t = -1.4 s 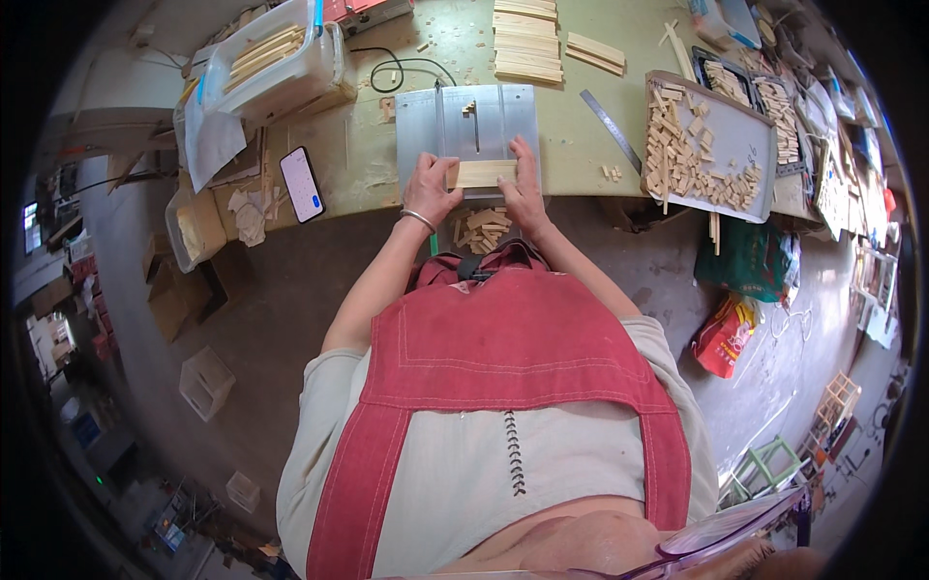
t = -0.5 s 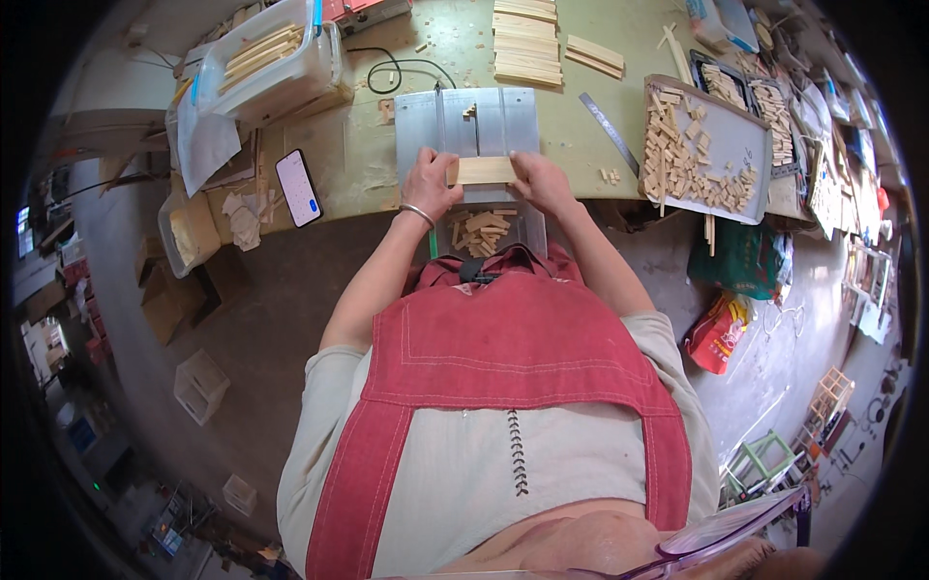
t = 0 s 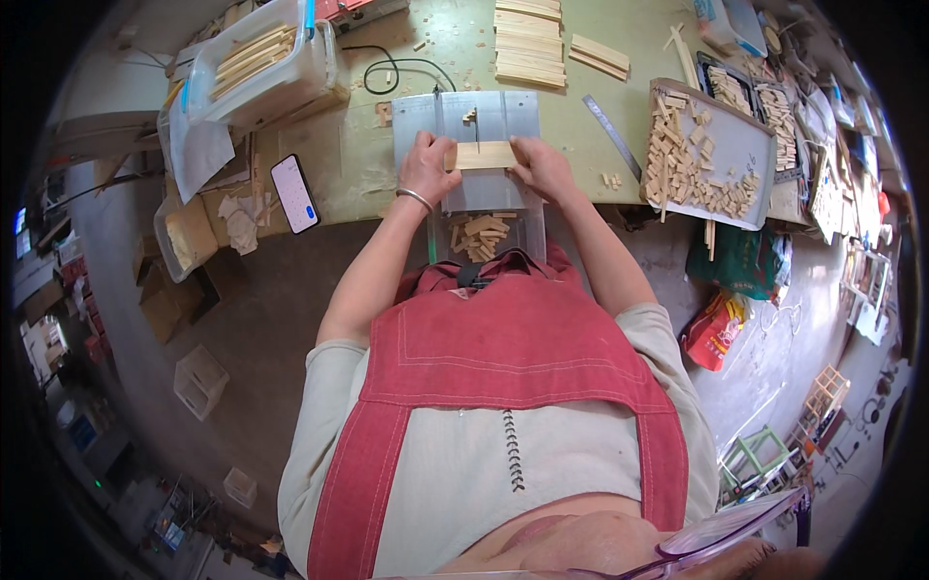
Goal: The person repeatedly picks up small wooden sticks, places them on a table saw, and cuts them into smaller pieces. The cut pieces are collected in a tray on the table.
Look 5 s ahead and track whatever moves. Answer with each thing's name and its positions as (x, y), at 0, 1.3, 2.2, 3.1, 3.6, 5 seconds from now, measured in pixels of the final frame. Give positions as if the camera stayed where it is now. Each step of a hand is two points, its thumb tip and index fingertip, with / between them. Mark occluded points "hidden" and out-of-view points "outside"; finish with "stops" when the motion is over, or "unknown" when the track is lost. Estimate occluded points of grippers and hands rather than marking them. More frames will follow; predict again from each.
bundle of wooden sticks: (483, 155) (477, 184) (470, 138) (683, 135) hidden hidden
bundle of wooden sticks: (598, 64) (598, 64) (598, 64) (598, 64) (598, 64) (577, 173)
left hand: (454, 170)/(453, 145) (459, 199)/(455, 180) (450, 155)/(449, 132) (437, 233)/(433, 200) (430, 245)/(423, 213) (529, 213)/(536, 202)
right hand: (513, 168)/(513, 141) (494, 198)/(491, 171) (486, 151)/(490, 129) (676, 142)/(690, 131) (668, 114)/(673, 103) (574, 189)/(567, 186)

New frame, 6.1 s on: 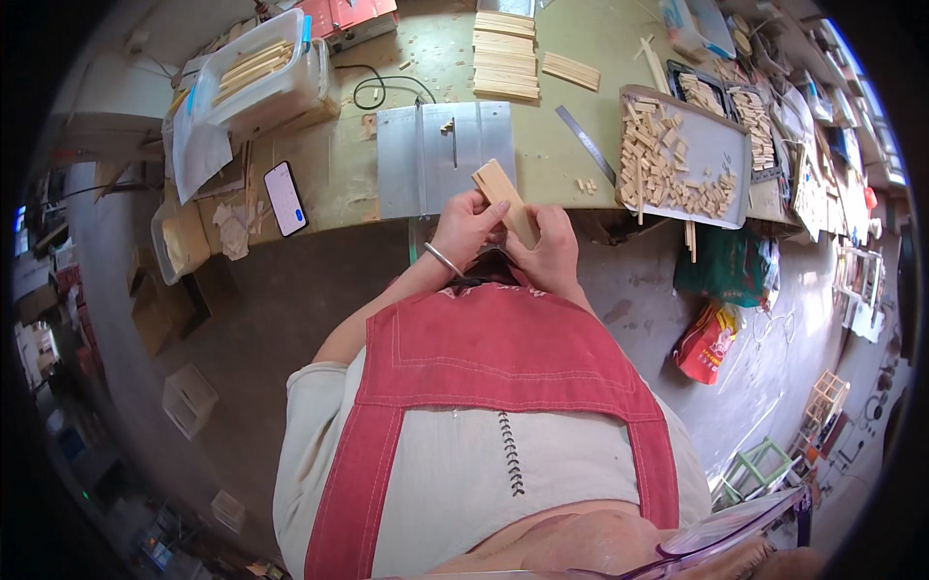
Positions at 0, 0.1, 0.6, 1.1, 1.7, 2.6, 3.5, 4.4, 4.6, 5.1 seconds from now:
bundle of wooden sticks: (505, 202) (501, 203) (496, 204) (541, 173) stops
single wooden stick: hidden hidden hidden (484, 216) (489, 214) (467, 239) hidden hidden hidden hidden
single wooden stick: hidden hidden hidden hidden hidden (557, 95) (487, 215) (488, 200) (476, 196) (470, 178)
left hand: (505, 202)/(508, 205) (501, 201)/(503, 206) (499, 207)/(501, 212) (486, 200)/(491, 201) (482, 224)/(488, 213) (449, 246)/(457, 235) (476, 223)/(484, 206) (445, 221)/(448, 208) (438, 218)/(439, 206) (415, 232)/(414, 222)
right hand: (511, 233)/(527, 212) (510, 232)/(524, 213) (510, 234)/(514, 219) (539, 205)/(547, 198) (547, 177)/(551, 171) (577, 112)/(581, 107) (505, 225)/(502, 212) (527, 200)/(532, 191) (484, 203)/(483, 189) (477, 181)/(475, 176)

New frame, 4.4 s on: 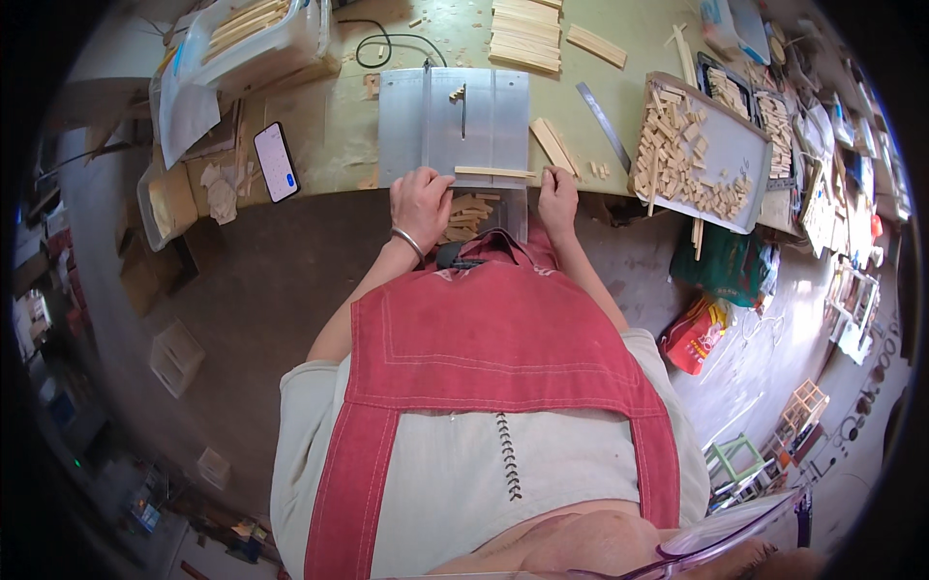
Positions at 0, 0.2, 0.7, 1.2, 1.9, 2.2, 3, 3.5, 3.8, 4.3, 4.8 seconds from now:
bundle of wooden sticks: (555, 148) (555, 148) (555, 148) (555, 148) (555, 148) (555, 148) (557, 143) (470, 163) stops
single wooden stick: (493, 173) (482, 170) (477, 150) (477, 139) (478, 127) (555, 129) hidden hidden hidden hidden hidden
left hand: (447, 194)/(451, 180) (440, 190)/(442, 178) (414, 203)/(414, 192) (415, 203)/(413, 193) (414, 204)/(413, 193) (411, 206)/(409, 196) (413, 207)/(412, 198) (416, 204)/(414, 193) (424, 195)/(421, 173) (436, 176)/(433, 138) (435, 171)/(435, 144)
right hand: (535, 178)/(542, 168) (490, 178)/(490, 163) (484, 153)/(483, 147) (485, 142)/(485, 136) (489, 132)/(489, 126) (558, 131)/(559, 129) (557, 167)/(574, 145) (498, 180)/(493, 144) (507, 166)/(526, 131) (495, 158)/(508, 123) (498, 168)/(518, 131)

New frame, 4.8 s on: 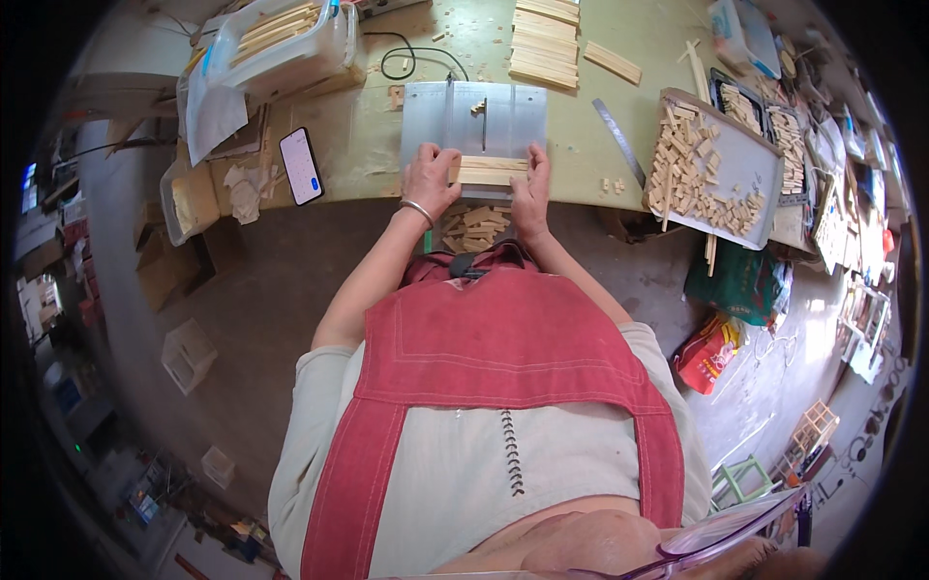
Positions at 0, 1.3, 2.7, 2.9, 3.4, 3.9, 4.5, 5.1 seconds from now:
bundle of wooden sticks: (489, 171) (447, 175) (491, 179) stops
left hand: (454, 183)/(454, 156) (402, 204)/(437, 210) (451, 189)/(453, 161) stops
right hand: (515, 181)/(535, 146) (503, 218)/(505, 181) (509, 194)/(525, 153) (514, 194)/(527, 156) (535, 185)/(543, 158) (526, 195)/(523, 176) (513, 194)/(510, 171) (510, 190)/(509, 175)

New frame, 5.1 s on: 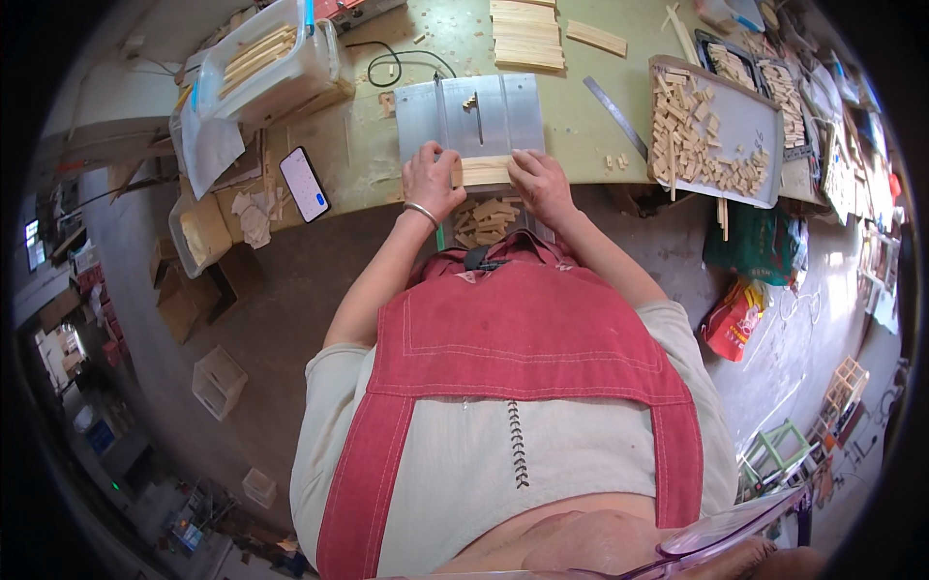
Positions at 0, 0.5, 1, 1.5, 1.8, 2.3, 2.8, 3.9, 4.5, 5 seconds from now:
bundle of wooden sticks: (486, 170) (486, 170) (485, 170) (483, 152) (483, 139) (483, 128) (474, 173) (475, 135) (535, 133) (592, 145)
left hand: (457, 186)/(455, 159) (458, 186)/(455, 160) (459, 185)/(456, 160) (457, 169)/(454, 146) (456, 158)/(453, 134) (456, 152)/(451, 126) (463, 187)/(462, 161) (456, 153)/(454, 127) (441, 172)/(458, 163) (460, 227)/(457, 201)
right hand: (515, 180)/(512, 164) (518, 179)/(510, 163) (519, 187)/(508, 169) (515, 165)/(506, 148) (514, 152)/(505, 136) (511, 135)/(505, 121) (488, 184)/(481, 166) (496, 148)/(493, 122) (538, 137)/(532, 139) (604, 151)/(584, 150)

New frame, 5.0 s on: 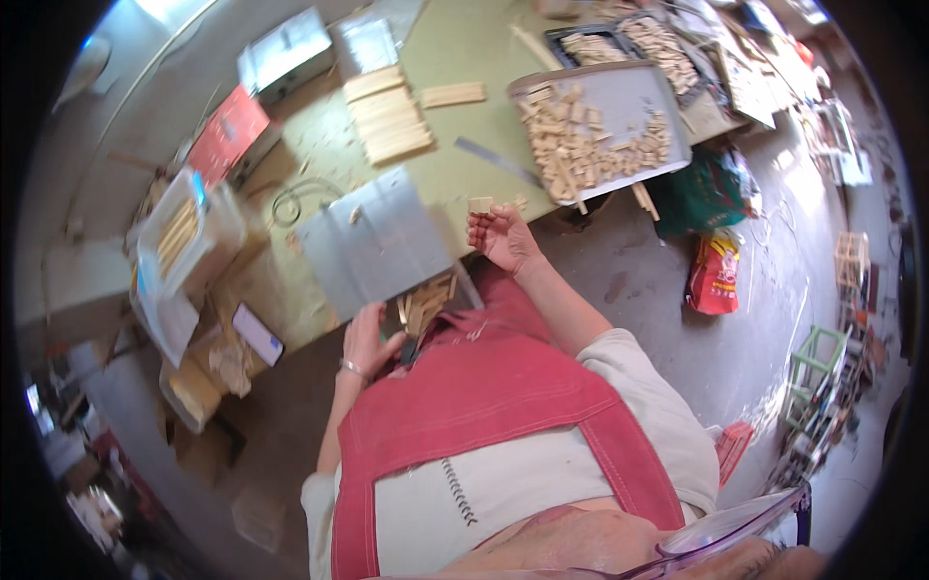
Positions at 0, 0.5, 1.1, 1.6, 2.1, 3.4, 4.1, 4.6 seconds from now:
bundle of wooden sticks: (480, 206) (611, 121) hidden hidden hidden hidden hidden hidden
bundle of wooden sticks: (453, 94) (453, 94) (453, 94) (454, 99) (452, 108) (395, 265) (399, 262) (395, 252)
left hand: (397, 329)/(384, 307) (368, 351)/(358, 334) (372, 372)/(363, 360) (369, 391)/(360, 383) (361, 378)/(352, 369) (382, 286)/(370, 265) (382, 287)/(370, 265) (377, 277)/(365, 255)
right hand: (493, 206)/(475, 214) (604, 125)/(621, 125) (549, 95)/(551, 86) (466, 121)/(460, 107) (469, 127)/(465, 106) (419, 249)/(404, 220) (433, 252)/(417, 228) (425, 247)/(416, 230)

